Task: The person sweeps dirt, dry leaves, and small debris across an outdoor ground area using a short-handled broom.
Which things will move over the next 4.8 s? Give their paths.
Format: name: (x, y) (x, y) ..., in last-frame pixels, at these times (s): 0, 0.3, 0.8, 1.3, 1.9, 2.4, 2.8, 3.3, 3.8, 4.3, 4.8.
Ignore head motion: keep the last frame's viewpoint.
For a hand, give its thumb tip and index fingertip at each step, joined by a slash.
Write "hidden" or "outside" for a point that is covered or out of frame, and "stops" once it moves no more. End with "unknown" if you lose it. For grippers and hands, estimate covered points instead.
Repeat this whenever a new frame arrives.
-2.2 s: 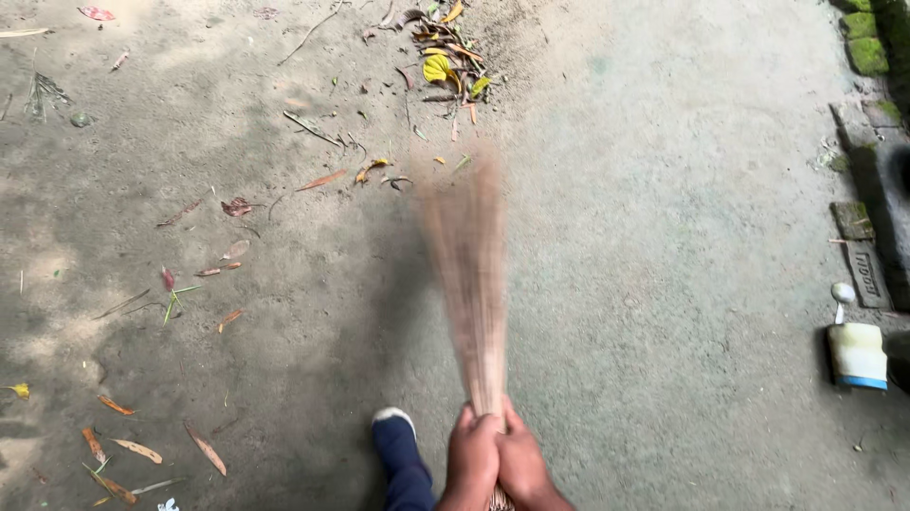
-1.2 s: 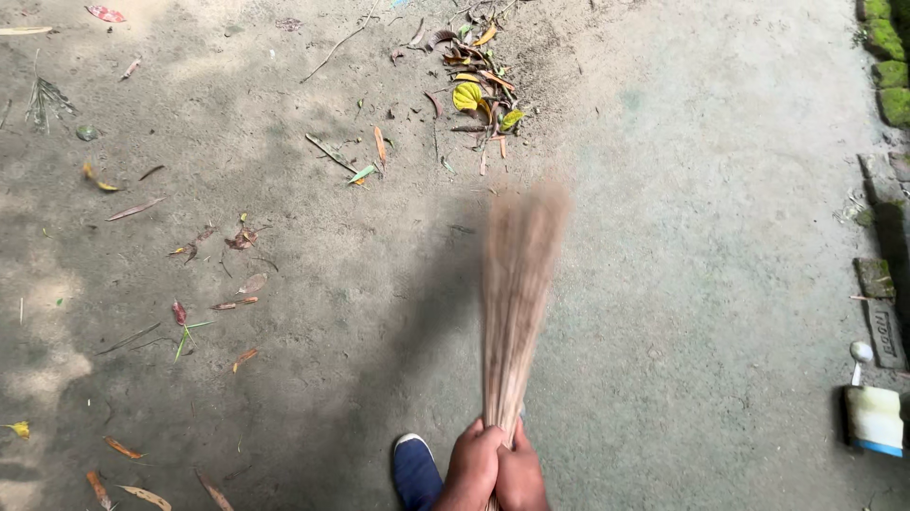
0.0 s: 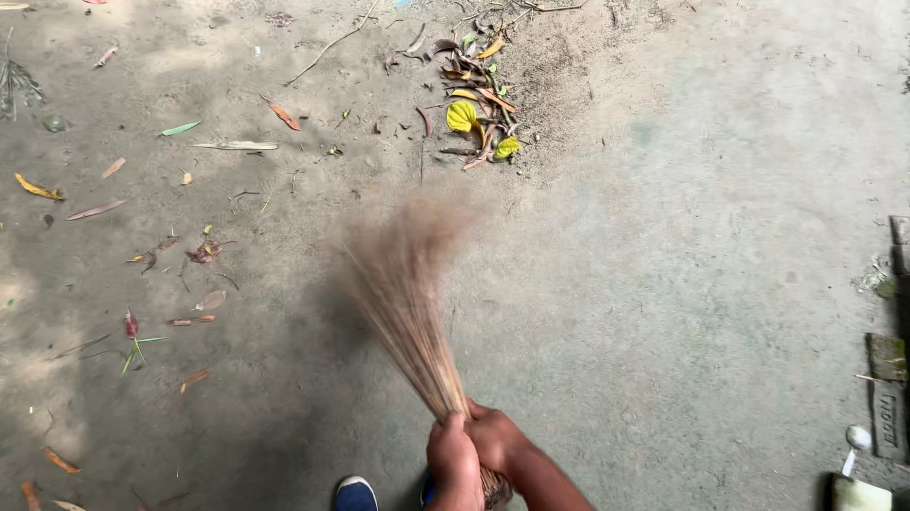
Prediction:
short-handled stick broom: (422, 343) (416, 281) (514, 268) (381, 200) (506, 213) (393, 164) (547, 146) (472, 149) (519, 206) (460, 171) (461, 220)
pile of dry leaves and twigs: (476, 104) (476, 104) (476, 104) (425, 75) (427, 45) (399, 31) (366, 29) (371, 21) (308, 29) (274, 77) (274, 77)
left hand: (457, 411)/(469, 406) (477, 385)/(474, 364) (530, 331)/(541, 332) (443, 279)/(446, 269) (525, 262)/(533, 264) (480, 239)/(474, 231) (557, 223)/(557, 217) (533, 203)/(529, 202) (537, 297)/(539, 289) (505, 266)/(504, 255) (482, 279)/(494, 285)
right hand: (453, 426)/(455, 411) (475, 401)/(485, 364) (534, 341)/(529, 335) (440, 283)/(451, 257) (523, 273)/(516, 271) (481, 229)/(482, 206) (551, 230)/(562, 217) (538, 204)/(540, 185) (532, 279)/(546, 262) (503, 264)/(518, 243) (487, 283)/(489, 271)

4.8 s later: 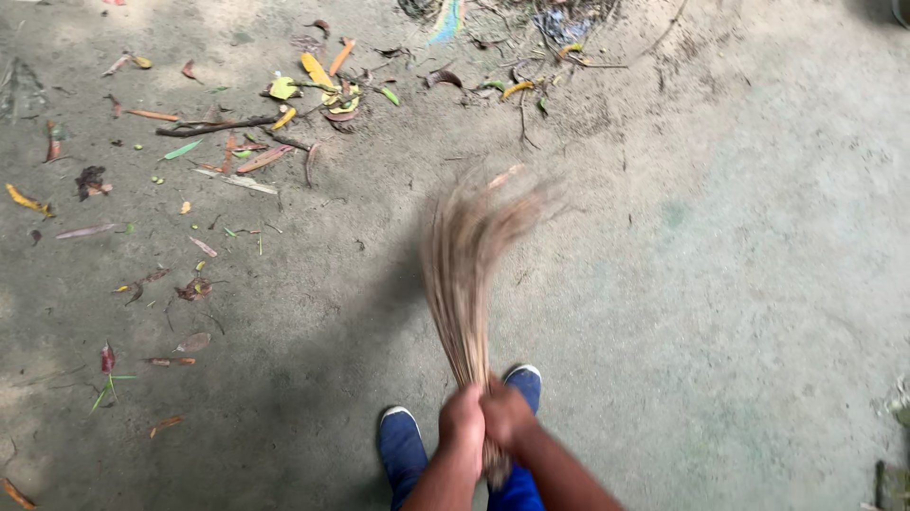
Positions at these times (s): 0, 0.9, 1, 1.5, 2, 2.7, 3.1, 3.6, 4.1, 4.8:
short-handled stick broom: (461, 315) (404, 347) (399, 323) (457, 279) (427, 165) (478, 147) (563, 100) (496, 82) (535, 94) (481, 161)
pile of dry leaves and twigs: (287, 118) (287, 118) (287, 118) (287, 118) (265, 91) (298, 89) (263, 98) stops
left hand: (474, 387)/(486, 390) (410, 438)/(421, 429) (415, 408)/(423, 393) (462, 340)/(475, 341) (494, 247)/(485, 235) (541, 218)/(536, 208) (579, 196)/(577, 184) (574, 155)/(563, 148) (566, 133)/(562, 143) (515, 239)/(515, 234)
right hand: (478, 401)/(482, 377) (407, 452)/(424, 418) (411, 417)/(430, 383) (461, 352)/(461, 333) (485, 256)/(483, 231) (546, 224)/(545, 204) (576, 202)/(586, 186) (571, 161)/(571, 145) (562, 141)/(570, 133) (519, 217)/(530, 207)

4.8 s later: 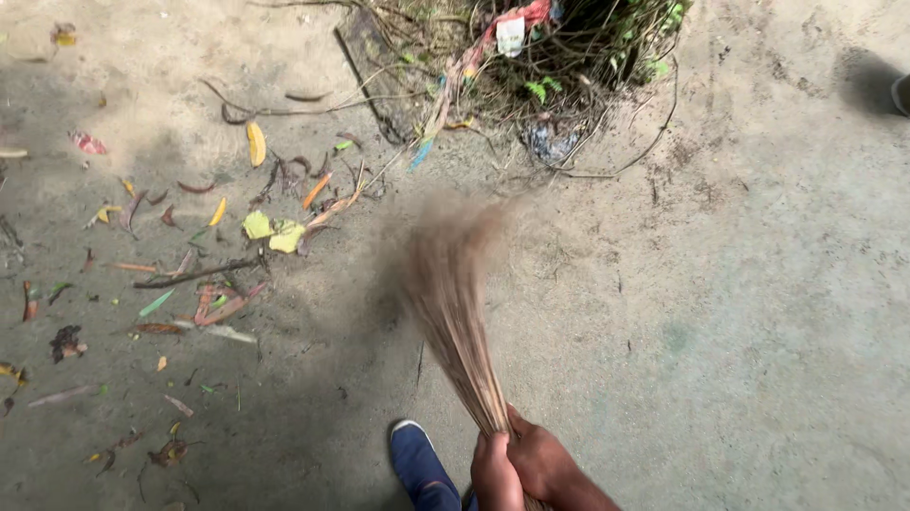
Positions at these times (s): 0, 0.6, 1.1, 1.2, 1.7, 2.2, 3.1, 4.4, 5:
short-handled stick broom: (461, 343) (460, 302) (264, 321) (269, 293) (366, 265) (366, 200) (432, 204) (244, 169) (158, 155)
pile of dry leaves and twigs: (242, 244) (242, 244) (141, 276) (127, 275) (135, 279) stops
left hand: (499, 434)/(501, 417) (478, 373)/(486, 362) (374, 384)/(368, 368) (382, 376)/(370, 354) (408, 310)/(417, 305) (426, 287)/(424, 272) (460, 276)/(468, 268) (336, 217)/(333, 214) (262, 174)/(256, 187)
right hand: (498, 437)/(513, 404) (470, 387)/(482, 356) (364, 394)/(370, 349) (376, 386)/(385, 338) (407, 323)/(417, 297) (419, 293)/(434, 260) (461, 283)/(469, 262) (331, 215)/(334, 192) (255, 178)/(260, 161)

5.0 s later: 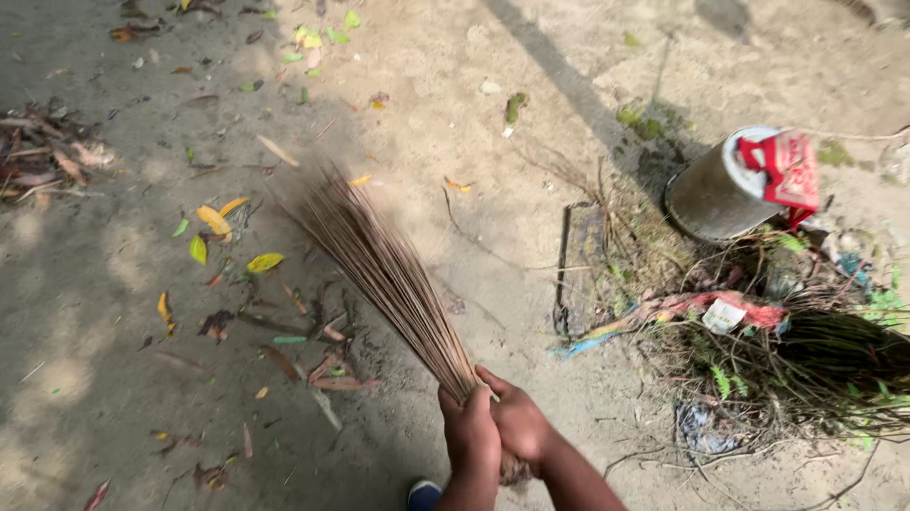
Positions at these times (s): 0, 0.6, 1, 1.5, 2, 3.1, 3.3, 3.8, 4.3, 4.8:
short-handled stick broom: (412, 315) (455, 302) (499, 211) (472, 207) (444, 237) outside (506, 478) (508, 455) (504, 296) (558, 296)
pile of dry leaves and twigs: (282, 305) (282, 305) (282, 305) (282, 305) (282, 305) (282, 305) (282, 305) (282, 305) (351, 254) (256, 227)
left hand: (478, 388)/(459, 376) (484, 345)/(490, 353) (539, 290)/(525, 272) (509, 231)/(512, 242) (460, 266)/(472, 273) outside (572, 474)/(570, 472) (586, 407)/(572, 405) (570, 299)/(556, 296) (620, 262)/(621, 259)
right hand: (477, 403)/(480, 366) (480, 365)/(475, 373) (532, 293)/(521, 278) (513, 234)/(499, 245) (457, 280)/(444, 291) outside (588, 479)/(566, 480) (601, 409)/(568, 408) (577, 302)/(547, 290) (637, 260)/(623, 273)

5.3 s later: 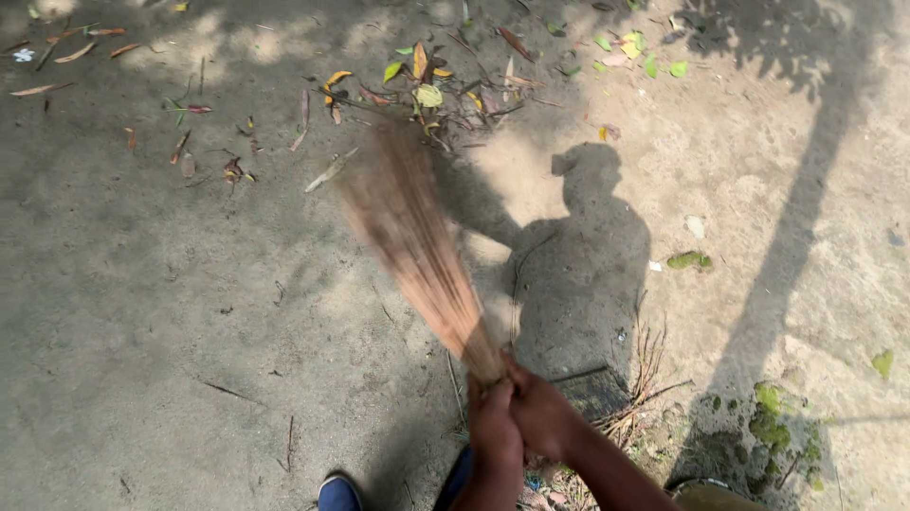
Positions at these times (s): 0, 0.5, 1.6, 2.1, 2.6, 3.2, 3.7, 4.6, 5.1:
short-handled stick broom: (438, 284) (384, 277) (233, 200) (176, 223) (212, 142) (256, 154) (98, 175) (119, 179) (32, 198)
pile of dry leaves and twigs: (427, 97) (427, 97) (427, 97) (427, 97) (424, 79) (433, 80) (428, 88) stops
left hand: (505, 379)/(498, 359) (414, 325)/(424, 326) (257, 282)/(265, 265) (236, 255)/(261, 259) (238, 203)/(238, 204) (254, 246)/(260, 230) (127, 211)/(161, 224) (108, 255)/(134, 246) (47, 230)/(69, 241)
right hand: (499, 391)/(504, 348) (415, 337)/(411, 326) (265, 283)/(268, 280) (220, 266)/(220, 274) (248, 221)/(251, 210) (211, 220)/(228, 207) (112, 222)/(122, 236) (71, 232)/(72, 235) (60, 256)/(65, 262)

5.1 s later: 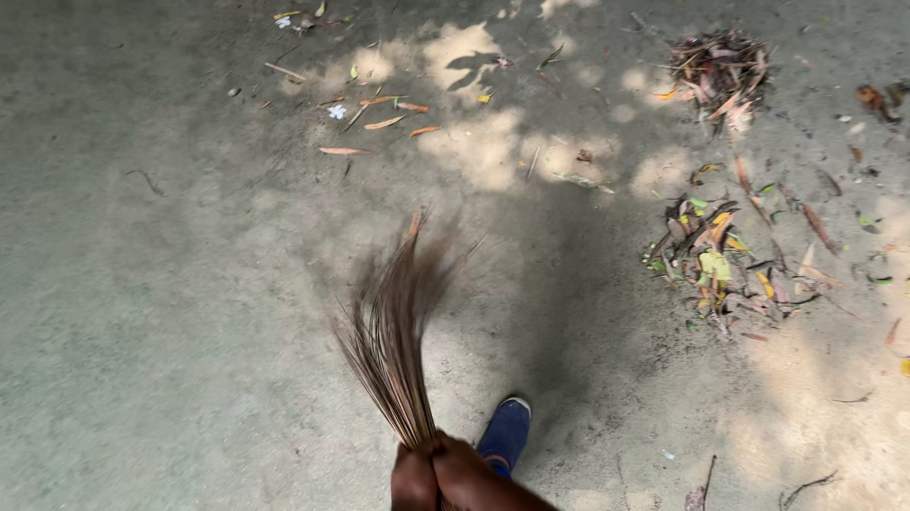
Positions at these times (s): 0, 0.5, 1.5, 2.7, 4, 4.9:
short-handled stick broom: (398, 362) (379, 298) (364, 298) (424, 189) (274, 109) (310, 61)
left hand: (436, 432)/(422, 420) (414, 385)/(383, 375) (417, 346)/(397, 354) (428, 241)/(435, 246) (280, 182)/(279, 184) (311, 122)/(314, 114)
right hand: (423, 447)/(413, 442) (411, 392)/(412, 362) (415, 360)/(403, 358) (409, 245)/(406, 242) (273, 190)/(290, 184) (314, 132)/(306, 127)

